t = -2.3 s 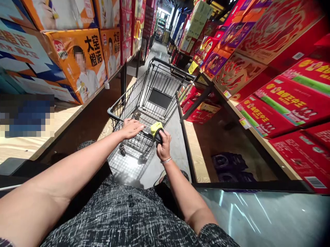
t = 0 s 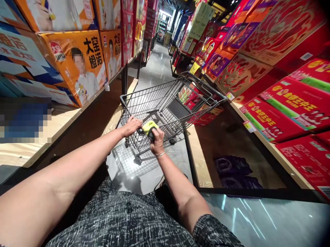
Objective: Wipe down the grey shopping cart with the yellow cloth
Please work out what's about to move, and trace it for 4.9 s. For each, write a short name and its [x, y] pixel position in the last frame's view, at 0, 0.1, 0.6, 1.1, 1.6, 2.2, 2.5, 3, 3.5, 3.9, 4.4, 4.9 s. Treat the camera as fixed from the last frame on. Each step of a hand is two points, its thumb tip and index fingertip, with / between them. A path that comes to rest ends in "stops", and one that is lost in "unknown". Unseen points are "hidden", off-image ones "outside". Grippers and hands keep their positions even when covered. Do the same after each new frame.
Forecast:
grey wire shopping cart: [164, 112] [166, 112] [172, 116] [172, 119] [171, 118] [171, 119] [168, 118] [168, 117] [167, 117] [167, 116] [166, 115] [164, 116]
yellow and dark grey cloth: [150, 129] [145, 136] [149, 136] [143, 146] [168, 120] [152, 116] [196, 123] [155, 121] [146, 136] [164, 124] [151, 139] [175, 126]
left hand: [142, 121]/[144, 131] [142, 120]/[143, 130] [142, 118]/[138, 129] [139, 118]/[137, 125] [134, 120]/[136, 120] [129, 126]/[130, 116] [125, 121]/[128, 115] [134, 121]/[139, 117] [132, 121]/[137, 116] [138, 121]/[143, 112] [140, 121]/[145, 114] [142, 120]/[148, 111]
right hand: [154, 137]/[152, 129] [146, 143]/[143, 138] [149, 141]/[145, 140] [141, 151]/[137, 150] [171, 128]/[166, 121] [158, 125]/[151, 117] [198, 132]/[196, 122] [155, 130]/[150, 126] [143, 142]/[140, 142] [168, 133]/[161, 128] [148, 144]/[145, 143] [178, 134]/[172, 128]

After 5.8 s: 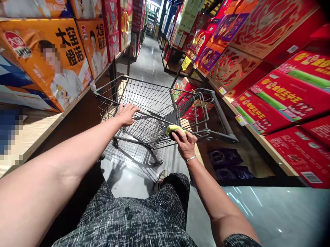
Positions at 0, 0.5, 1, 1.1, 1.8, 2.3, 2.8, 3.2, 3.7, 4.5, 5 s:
grey wire shopping cart: [156, 115] [158, 114] [155, 114] [154, 115] [154, 116] [150, 114] [151, 114] [149, 117] [139, 121] [131, 110] [135, 104]
yellow and dark grey cloth: [174, 131] [153, 143] [166, 142] [179, 139] [158, 118] [209, 140] [198, 136] [186, 118] [191, 112] [164, 117] [129, 116]
left hand: [133, 120]/[139, 111] [145, 126]/[153, 113] [140, 123]/[149, 111] [140, 122]/[148, 111] [145, 127]/[150, 112] [139, 121]/[144, 109] [166, 142]/[177, 128] [168, 147]/[171, 138] [154, 140]/[150, 139] [101, 105]/[121, 103] [114, 110]/[117, 100]
right hand: [179, 138]/[172, 133] [152, 149]/[148, 145] [167, 148]/[162, 143] [184, 146]/[176, 140] [157, 123]/[154, 115] [217, 153]/[206, 144] [210, 147]/[196, 132] [192, 117]/[186, 117] [189, 109]/[186, 109] [170, 121]/[163, 114] [144, 116]/[129, 119]

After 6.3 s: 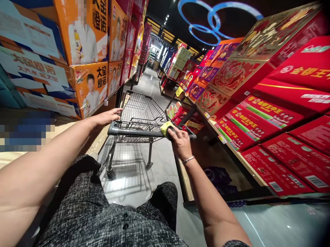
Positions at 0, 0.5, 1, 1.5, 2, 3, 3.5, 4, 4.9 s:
grey wire shopping cart: [143, 121] [145, 120] [144, 118] [144, 119] [145, 125] [153, 131] [151, 134] [159, 135] [162, 138]
yellow and dark grey cloth: [168, 129] [164, 127] [182, 130] [173, 135] [169, 138] [162, 138] [151, 138] [145, 130] [149, 135]
left hand: [122, 117]/[124, 109] [151, 141]/[148, 129] [144, 138]/[144, 126] [134, 122]/[133, 116] [133, 117]/[133, 110] [142, 138]/[143, 136] [127, 126]/[134, 126] [132, 112]/[131, 108] [133, 101]/[133, 95]
right hand: [176, 139]/[168, 129] [165, 138]/[160, 125] [184, 134]/[178, 132] [178, 139]/[171, 135] [177, 146]/[168, 137] [165, 141]/[162, 139] [158, 141]/[154, 137] [149, 134]/[142, 128] [151, 137]/[147, 137]

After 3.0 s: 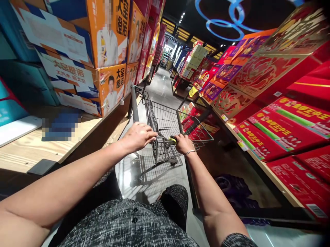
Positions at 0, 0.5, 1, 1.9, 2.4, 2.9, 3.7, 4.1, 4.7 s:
grey wire shopping cart: [168, 132] [165, 135] [172, 136] [174, 139] [171, 140] [171, 138] stops
yellow and dark grey cloth: [174, 139] [164, 138] [158, 130] [160, 135] [169, 120] [172, 127] [156, 147] [150, 132] [170, 150]
left hand: [156, 138]/[157, 136] [142, 126]/[148, 125] [147, 112]/[146, 108] [147, 101]/[147, 95] [144, 100]/[146, 95] [146, 100]/[148, 93] [155, 114]/[156, 113] [153, 112]/[155, 111] [156, 114]/[157, 115]
right hand: [178, 142]/[174, 140] [170, 142]/[166, 137] [162, 135]/[155, 128] [163, 137]/[159, 137] [169, 126]/[170, 118] [172, 124]/[174, 121] [156, 155]/[155, 147] [148, 131]/[148, 124] [168, 155]/[165, 153]

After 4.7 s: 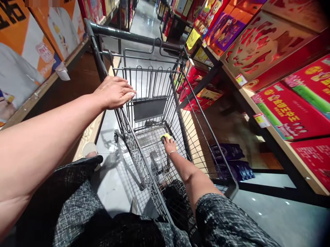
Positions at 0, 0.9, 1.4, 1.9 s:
grey wire shopping cart: [165, 130] [159, 135] [157, 134] [154, 132]
yellow and dark grey cloth: [166, 138] [165, 144] [153, 149] [138, 157]
left hand: [134, 94]/[138, 93] [135, 105]/[137, 105] [130, 103]/[132, 103] [127, 104]/[133, 102]
right hand: [164, 145]/[160, 142] [165, 153]/[162, 143] unknown

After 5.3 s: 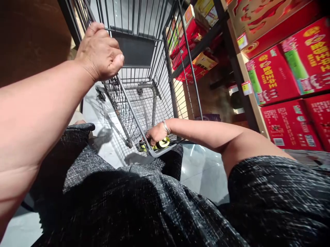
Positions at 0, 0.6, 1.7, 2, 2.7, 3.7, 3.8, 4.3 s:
grey wire shopping cart: [144, 82] [147, 81] [164, 82] [167, 81] [185, 113] [191, 109] [192, 105] [186, 96]
yellow and dark grey cloth: [157, 144] [163, 142] [186, 114] [200, 109] outside [57, 89] [9, 67] [154, 99]
left hand: [124, 58]/[126, 63] [130, 60]/[122, 67] [172, 96]/[169, 81] [174, 109]/[179, 90] unknown
right hand: [153, 145]/[147, 143] [166, 144]/[155, 140] [192, 124]/[187, 112] [205, 118]/[200, 105] [64, 111]/outside [99, 107]/[46, 85] [74, 99]/outside [165, 110]/[152, 100]

